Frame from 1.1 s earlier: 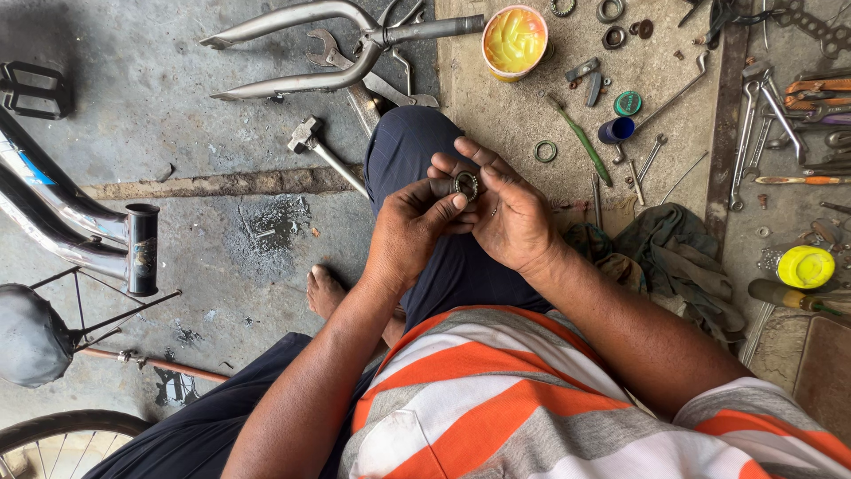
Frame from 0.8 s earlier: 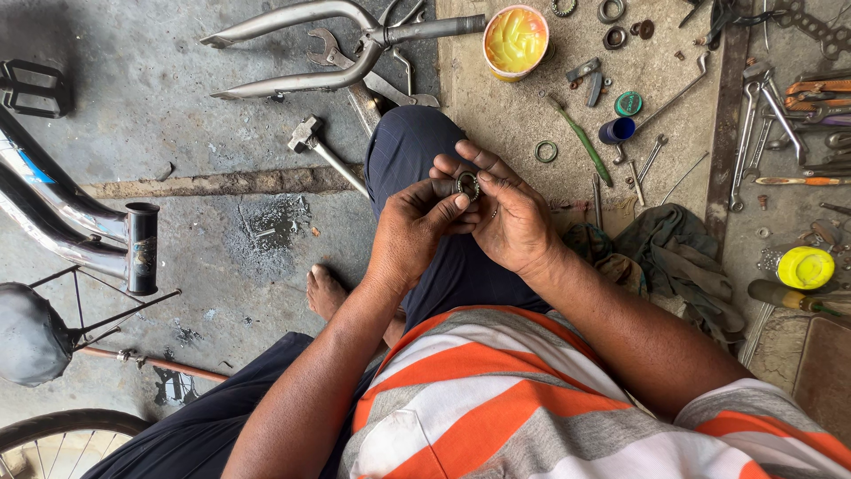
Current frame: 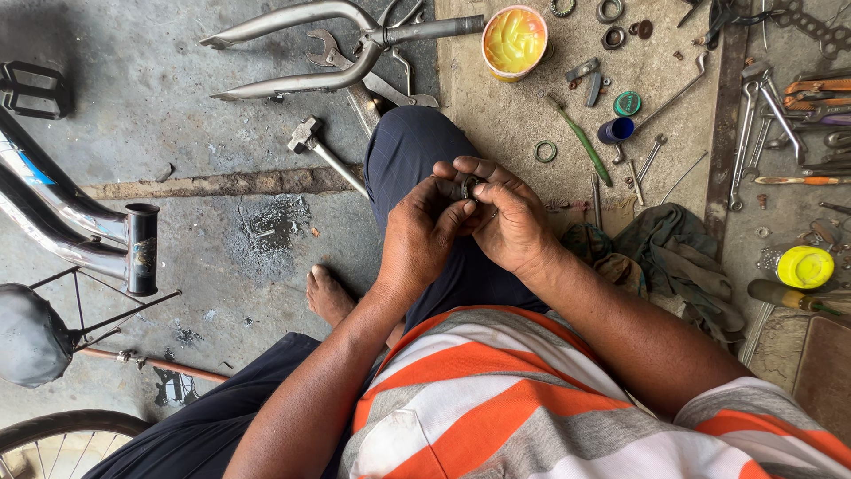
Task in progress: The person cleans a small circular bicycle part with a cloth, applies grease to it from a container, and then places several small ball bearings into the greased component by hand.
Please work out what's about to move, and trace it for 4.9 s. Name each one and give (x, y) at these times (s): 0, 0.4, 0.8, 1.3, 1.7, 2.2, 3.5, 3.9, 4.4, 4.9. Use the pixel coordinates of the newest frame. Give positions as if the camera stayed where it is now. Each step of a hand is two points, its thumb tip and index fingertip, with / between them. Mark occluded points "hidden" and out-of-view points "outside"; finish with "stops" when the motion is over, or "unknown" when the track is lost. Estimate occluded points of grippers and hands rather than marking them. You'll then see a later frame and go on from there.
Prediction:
small round metal bearing cup: (472, 188) (469, 188) (469, 186) (468, 186) (464, 182) (471, 189) (460, 182) (461, 183) (478, 218) (480, 216)
left hand: (471, 204)/(463, 196) (470, 202)/(463, 196) (464, 196)/(467, 194) (461, 193)/(467, 190) (458, 191)/(464, 187) (470, 201)/(468, 195) (456, 192)/(453, 191) (458, 195)/(455, 193) (465, 215)/(473, 214) (473, 209)/(476, 213)
right hand: (482, 191)/(461, 164) (486, 183)/(460, 163) (490, 172)/(461, 150) (494, 169)/(465, 147) (494, 162)/(470, 176) (493, 164)/(469, 174) (478, 179)/(467, 172) (480, 175)/(470, 173) (528, 140)/(465, 149) (523, 142)/(448, 150)

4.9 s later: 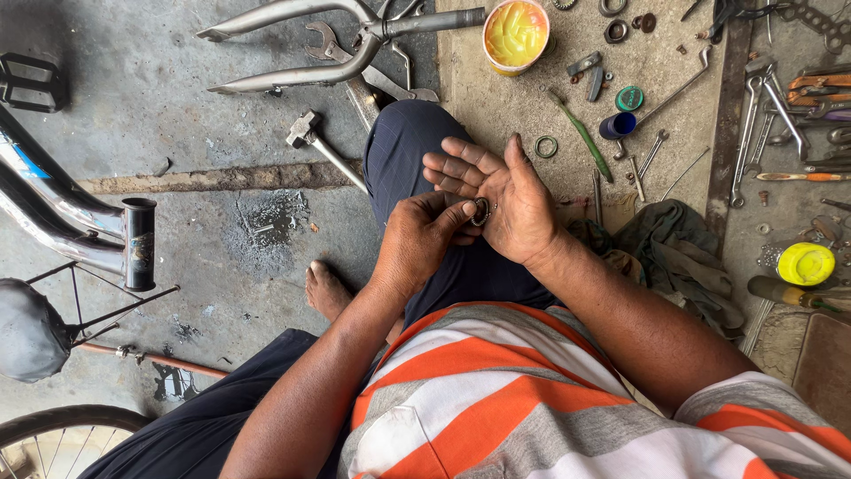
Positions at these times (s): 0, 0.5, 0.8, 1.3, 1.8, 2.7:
small round metal bearing cup: (479, 212) (483, 212) (472, 189) (482, 195) (483, 200) (502, 202)
left hand: (471, 204)/(474, 208) (475, 203)/(477, 205) (453, 184)/(469, 188) (456, 182)/(476, 191) (461, 185)/(481, 193) (484, 185)/(490, 204)
right hand: (522, 136)/(446, 145) (516, 137)/(444, 134) (518, 156)/(473, 142) (509, 177)/(488, 158) (489, 184)/(481, 159) (507, 223)/(509, 179)

